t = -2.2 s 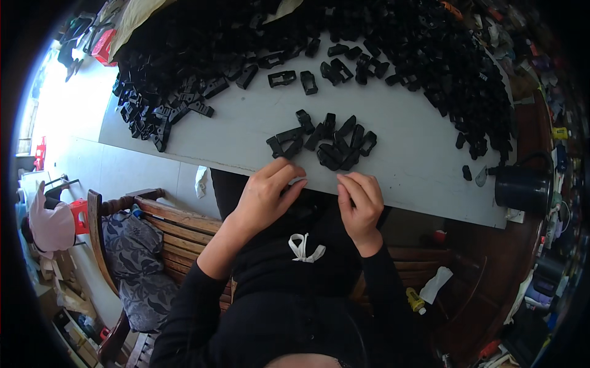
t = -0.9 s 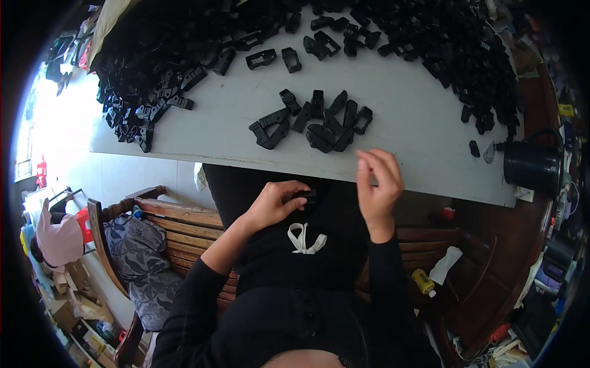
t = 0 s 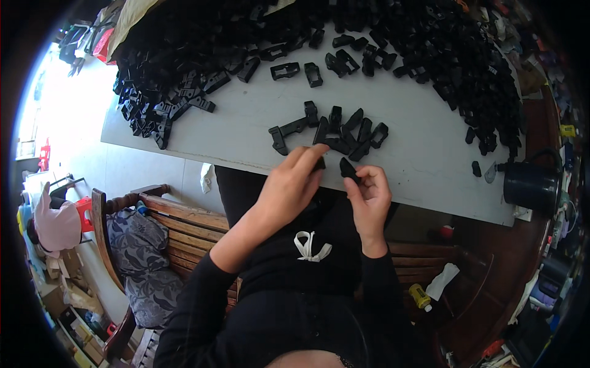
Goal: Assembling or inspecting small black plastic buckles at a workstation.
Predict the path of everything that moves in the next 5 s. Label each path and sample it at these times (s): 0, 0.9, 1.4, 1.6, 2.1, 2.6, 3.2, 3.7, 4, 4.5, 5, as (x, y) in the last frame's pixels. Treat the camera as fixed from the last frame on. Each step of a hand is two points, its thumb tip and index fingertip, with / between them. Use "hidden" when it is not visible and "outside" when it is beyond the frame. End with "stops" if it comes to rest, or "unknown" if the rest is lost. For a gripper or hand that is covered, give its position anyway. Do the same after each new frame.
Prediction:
black plastic buckle frame: (318, 164) (299, 174) hidden hidden hidden hidden hidden hidden hidden hidden hidden
black plastic buckle frame: (293, 127) (293, 127) (293, 127) (293, 127) (313, 157) (306, 167) hidden hidden hidden hidden hidden
black plastic buckle insert: hidden (335, 155) (335, 155) (331, 155) (342, 173) hidden hidden hidden hidden hidden hidden
black plastic buckle insert: hidden (336, 141) (336, 141) (336, 141) (336, 141) (336, 141) (330, 155) (353, 164) (352, 177) (336, 168) hidden
black plastic buckle frame: (335, 119) (335, 119) (335, 119) (335, 119) (335, 119) (335, 119) (335, 119) (326, 140) (321, 153) (318, 164) (318, 170)
black plastic buckle piece: (311, 113) (311, 113) (311, 113) (311, 113) (311, 113) (311, 113) (308, 100) (303, 99) stops
left hand: (317, 171)/(324, 145) (303, 184)/(307, 156) (302, 182)/(306, 158) (302, 140)/(295, 120) (299, 168)/(297, 158) (300, 176)/(309, 158) (306, 114)/(319, 91) (321, 120)/(330, 103) (312, 150)/(324, 139) (318, 174)/(326, 156) (320, 181)/(326, 163)
right hand: (344, 181)/(356, 173) (319, 183)/(311, 170) (330, 188)/(325, 172) (332, 169)/(334, 153) (342, 179)/(346, 170) (319, 180)/(316, 162) (331, 164)/(335, 148) (351, 171)/(359, 152) (348, 182)/(358, 163) (343, 175)/(344, 161) (338, 180)/(331, 166)

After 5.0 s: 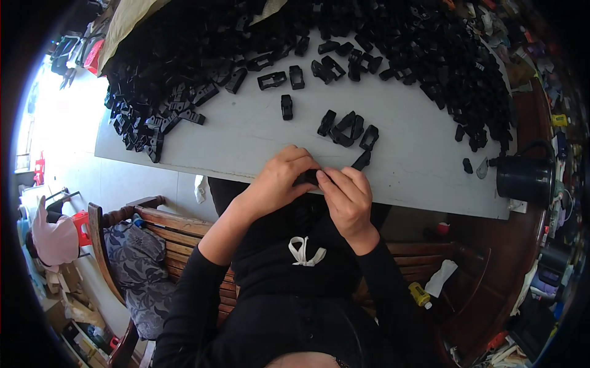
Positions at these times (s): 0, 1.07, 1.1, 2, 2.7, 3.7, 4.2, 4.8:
black plastic buckle piece: (287, 107) (287, 107) (287, 107) (287, 107) (337, 163) hidden hidden hidden
black plastic buckle frame: (272, 80) (289, 168) (296, 172) (292, 182) (292, 182) (292, 182) (292, 182) hidden
black plastic buckle insert: (361, 161) (334, 171) (325, 173) hidden hidden hidden hidden hidden
black plastic buckle frame: (297, 77) (297, 77) (297, 77) (293, 78) (306, 150) (307, 158) (309, 162) hidden
black plastic buckle frame: hidden (321, 71) (321, 71) (321, 71) (321, 71) (321, 71) (314, 90) (300, 154)
left hand: (311, 187)/(316, 169) (279, 167)/(277, 148) (287, 174)/(286, 155) (280, 85)/(296, 71) (312, 147)/(310, 136) (300, 149)/(306, 133) (316, 99)/(308, 88) (302, 165)/(308, 143)
right hand: (329, 185)/(320, 173) (342, 180)/(344, 164) (334, 179)/(334, 162) (286, 146)/(286, 127) (337, 168)/(346, 157) (309, 176)/(313, 159) (327, 134)/(328, 116) (307, 172)/(310, 155)

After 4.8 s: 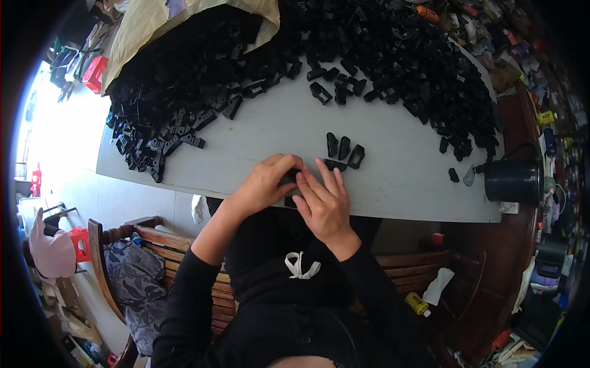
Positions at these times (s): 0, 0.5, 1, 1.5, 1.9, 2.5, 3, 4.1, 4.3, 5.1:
black plastic buckle frame: (293, 175) (311, 195) stops
black plastic buckle frame: (320, 93) (320, 97) (304, 165) hidden hidden hidden hidden hidden hidden hidden
black plastic buckle insert: (332, 144) (332, 144) (332, 144) (334, 143) (337, 146) (338, 158) (327, 172) hidden hidden hidden
black plastic buckle insert: (344, 148) (344, 148) (344, 148) (344, 148) (344, 148) (344, 148) (344, 148) (339, 151) (346, 170) (331, 171)
black plastic buckle frame: hidden hidden hidden hidden hidden (320, 120) (300, 161) (310, 180) stops
black plastic buckle frame: hidden hidden hidden hidden hidden hidden hidden (266, 170) (270, 169) (286, 167)
left hand: (295, 184)/(300, 164) (312, 102)/(317, 88) (307, 176)/(310, 158) (312, 154)/(314, 133) (346, 93)/(345, 63) (318, 129)/(326, 108) (296, 168)/(300, 150) (259, 172)/(264, 153) (297, 160)/(307, 136) (280, 173)/(280, 155)
right hand: (300, 191)/(302, 175) (337, 178)/(343, 168) (315, 171)/(315, 161) (326, 154)/(331, 137) (333, 156)/(333, 144) (333, 161)/(331, 150) (326, 174)/(328, 156) (339, 153)/(339, 140) (341, 168)/(348, 161) (330, 176)/(333, 160)

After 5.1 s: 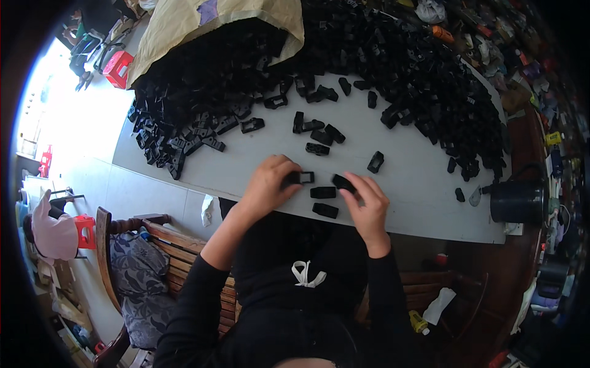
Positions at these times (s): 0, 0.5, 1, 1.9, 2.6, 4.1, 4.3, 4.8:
black plastic buckle frame: (375, 162) (375, 162) (375, 162) (375, 162) (375, 162) (375, 162) (373, 161) (336, 165)
black plastic buckle frame: (301, 178) (301, 187) (312, 185) hidden hidden hidden hidden hidden
black plastic buckle frame: (252, 125) (252, 125) (272, 134) (299, 170) hidden hidden hidden hidden
black plastic buckle insert: (317, 149) (317, 149) (334, 155) hidden hidden hidden hidden hidden
left hand: (294, 183)/(295, 166) (302, 194)/(307, 177) (273, 146)/(270, 131) (297, 177)/(302, 161) (289, 157)/(290, 140) (325, 158)/(331, 150) (369, 155)/(373, 147) (332, 176)/(346, 156)
right hand: (342, 189)/(346, 174) (312, 194)/(313, 181) (324, 163)/(330, 155) (307, 181)/(311, 169) (306, 152)/(301, 136) (333, 168)/(331, 158) (363, 193)/(368, 181) (355, 179)/(359, 167)

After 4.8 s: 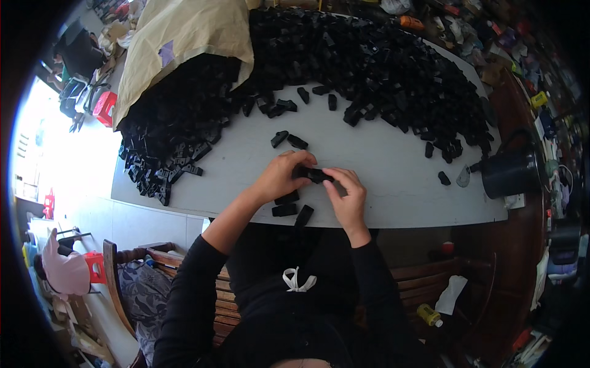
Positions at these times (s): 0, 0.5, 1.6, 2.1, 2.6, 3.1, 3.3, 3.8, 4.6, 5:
black plastic buckle frame: (304, 172) (287, 178) hidden hidden hidden hidden hidden hidden hidden hidden
black plastic buckle frame: hidden hidden (247, 152) (244, 164) (248, 168) (248, 168) hidden hidden hidden hidden
black plastic buckle insert: hidden hidden (280, 139) (280, 139) (280, 139) (297, 149) (285, 155) hidden hidden hidden
black plastic buckle frame: hidden hidden hidden hidden hidden (274, 151) (274, 158) (273, 161) (280, 170) (280, 170)
black plastic buckle insert: hidden hidden (276, 126) (276, 126) (276, 126) (276, 126) (276, 126) (276, 126) (282, 143) hidden
left hand: (304, 183)/(313, 162) (292, 188)/(296, 164) (262, 160)/(266, 144) (278, 177)/(281, 161) (254, 118)/(254, 110) (272, 159)/(271, 143) (277, 165)/(278, 148) (274, 169)/(275, 150) (275, 152)/(274, 138) (274, 156)/(276, 143)
right hand: (326, 182)/(327, 170) (299, 183)/(294, 172) (307, 157)/(310, 141) (288, 171)/(280, 161) (277, 158)/(277, 146) (296, 155)/(304, 143) (287, 161)/(295, 152) (279, 163)/(277, 154) (293, 144)/(288, 136) (286, 157)/(279, 148)

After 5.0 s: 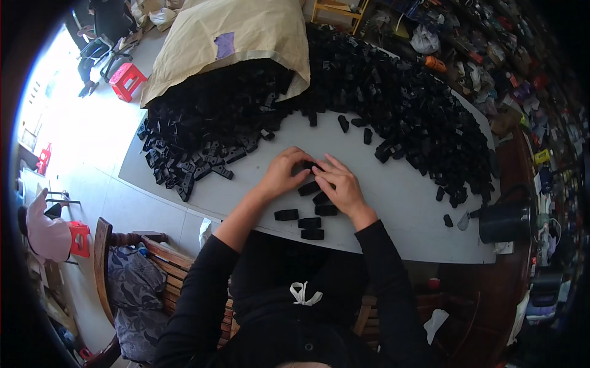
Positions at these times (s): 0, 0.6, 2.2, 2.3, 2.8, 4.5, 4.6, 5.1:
black plastic buckle insert: hidden hidden (398, 181) (386, 190) (349, 215) (301, 230) (309, 230) (318, 230)
left hand: (306, 174)/(310, 162) (242, 164)/(234, 140) (300, 198)/(302, 187) (310, 208)/(312, 193) (317, 189)/(325, 180) (301, 237)/(302, 220) (301, 237)/(302, 220) (315, 242)/(315, 223)
right hand: (318, 178)/(313, 168) (343, 226)/(337, 215) (404, 187)/(408, 177) (387, 194)/(390, 183) (348, 215)/(356, 206) (313, 235)/(307, 228) (318, 235)/(314, 228) (324, 235)/(323, 228)

